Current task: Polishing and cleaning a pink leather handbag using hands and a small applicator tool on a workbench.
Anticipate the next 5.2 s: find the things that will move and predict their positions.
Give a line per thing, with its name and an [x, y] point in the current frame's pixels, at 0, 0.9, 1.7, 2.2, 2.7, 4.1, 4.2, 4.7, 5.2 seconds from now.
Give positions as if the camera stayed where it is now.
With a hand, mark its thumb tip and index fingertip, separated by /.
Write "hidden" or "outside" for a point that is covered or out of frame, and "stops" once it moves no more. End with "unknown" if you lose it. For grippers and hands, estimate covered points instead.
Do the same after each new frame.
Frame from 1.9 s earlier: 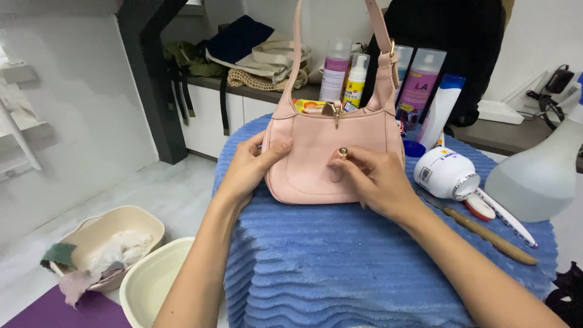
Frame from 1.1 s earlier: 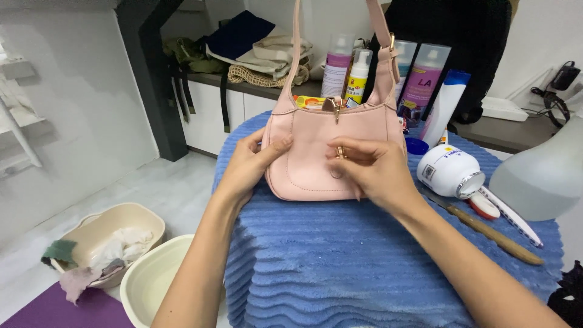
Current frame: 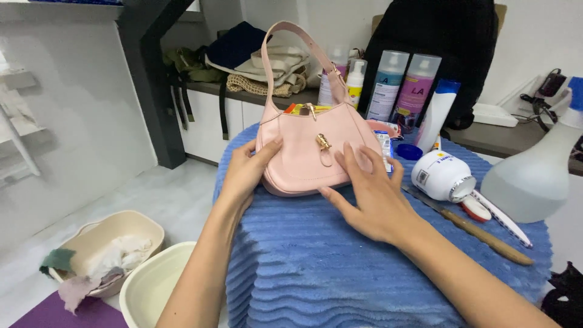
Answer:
pink leather handbag: [317, 150] [321, 150] [319, 147] [314, 148] [331, 154] stops
left hand: [282, 138]/[277, 138] [283, 139]/[280, 137] [281, 136]/[285, 139] [277, 137]/[280, 148] [286, 143]/[291, 132] stops
right hand: [323, 192]/[343, 148] [319, 225]/[314, 182] [330, 223]/[332, 175] [337, 218]/[345, 172] [436, 203]/[452, 189] [457, 199]/[465, 197] [463, 198]/[465, 193] [471, 192]/[470, 188] [349, 133]/[358, 125]

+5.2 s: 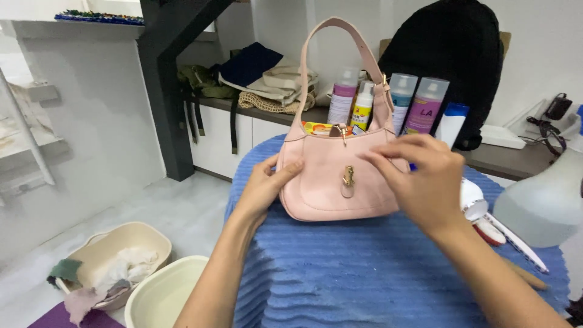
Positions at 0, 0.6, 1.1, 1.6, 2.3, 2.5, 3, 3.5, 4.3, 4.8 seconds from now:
left hand: [302, 163]/[305, 154] [302, 163]/[307, 153] [303, 162]/[308, 151] [299, 158]/[308, 152] [296, 156]/[303, 153] [293, 154]/[301, 153] [293, 154]/[302, 159] [297, 175]/[304, 153] [310, 184]/[309, 159] [309, 178]/[306, 165]
right hand: [364, 155]/[374, 148] [287, 187]/[315, 142] [288, 197]/[302, 146] [281, 195]/[302, 139] [289, 186]/[326, 142] [285, 200]/[305, 148] [281, 205]/[313, 153] [276, 208]/[284, 146] [312, 186]/[337, 169] [301, 208]/[319, 161]

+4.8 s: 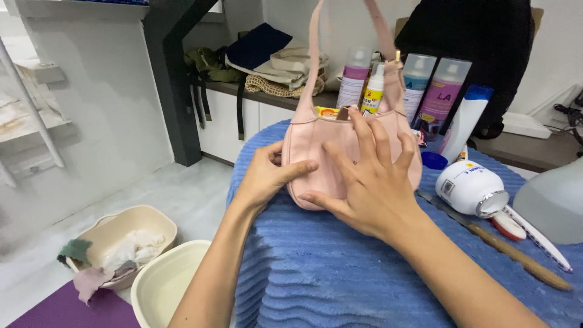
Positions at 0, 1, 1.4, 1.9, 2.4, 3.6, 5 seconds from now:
left hand: [316, 165]/[313, 152] [318, 171]/[315, 152] [317, 169]/[314, 150] [317, 172]/[311, 150] [314, 178]/[310, 146] [320, 173]/[310, 153] [318, 157]/[312, 146]
right hand: [307, 197]/[327, 148] [330, 140]/[348, 152] [353, 121]/[347, 133] [320, 165]/[304, 138] [305, 176]/[296, 126] [317, 192]/[303, 147] [294, 210]/[306, 156]

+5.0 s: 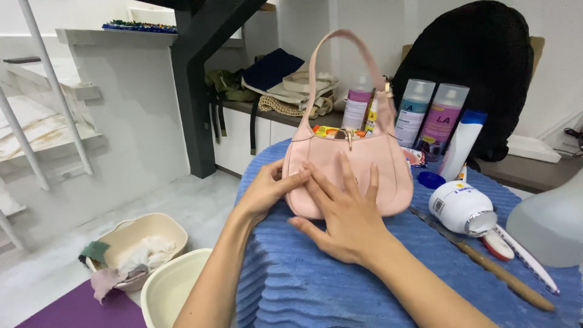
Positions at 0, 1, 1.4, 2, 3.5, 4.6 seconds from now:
right hand: [291, 222]/[305, 173] [310, 192]/[343, 155] [292, 191]/[304, 141] [285, 201]/[295, 151] [310, 196]/[323, 140] [470, 217]/[491, 223]

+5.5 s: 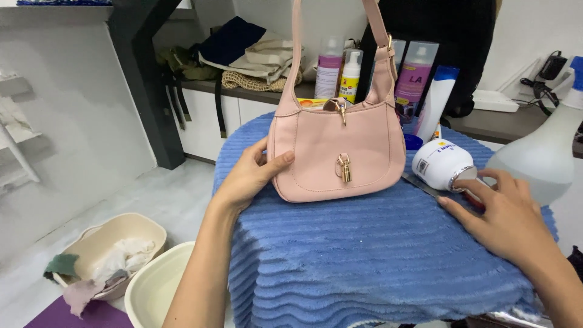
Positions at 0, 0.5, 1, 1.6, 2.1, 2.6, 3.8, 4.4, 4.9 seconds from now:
white cream jar: [444, 166] [444, 166] [444, 166] [444, 166] [444, 166] [444, 166] [444, 156] [425, 142] [419, 151]
right hand: [443, 200]/[451, 188] [441, 203]/[454, 193] [442, 199]/[465, 181] [447, 210]/[450, 185] [440, 202]/[453, 187] [455, 199]/[475, 197] [457, 168]/[470, 153] [404, 146]/[428, 107] [419, 135]/[424, 109]

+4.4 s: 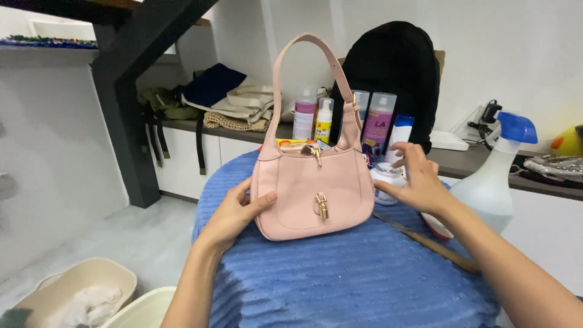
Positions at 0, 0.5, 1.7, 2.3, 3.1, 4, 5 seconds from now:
white cream jar: [387, 185] [382, 196] stops
left hand: [281, 194]/[276, 172] [280, 194]/[276, 172] [277, 189]/[274, 174] [258, 177]/[273, 175] [258, 177]/[273, 177] [260, 179]/[274, 175] [262, 182]/[274, 177]
right hand: [373, 185]/[390, 151] [385, 175]/[387, 152] [353, 152]/[359, 134] [280, 246]/[265, 190] [280, 250]/[269, 187] [337, 174]/[329, 131] [341, 165]/[329, 132]

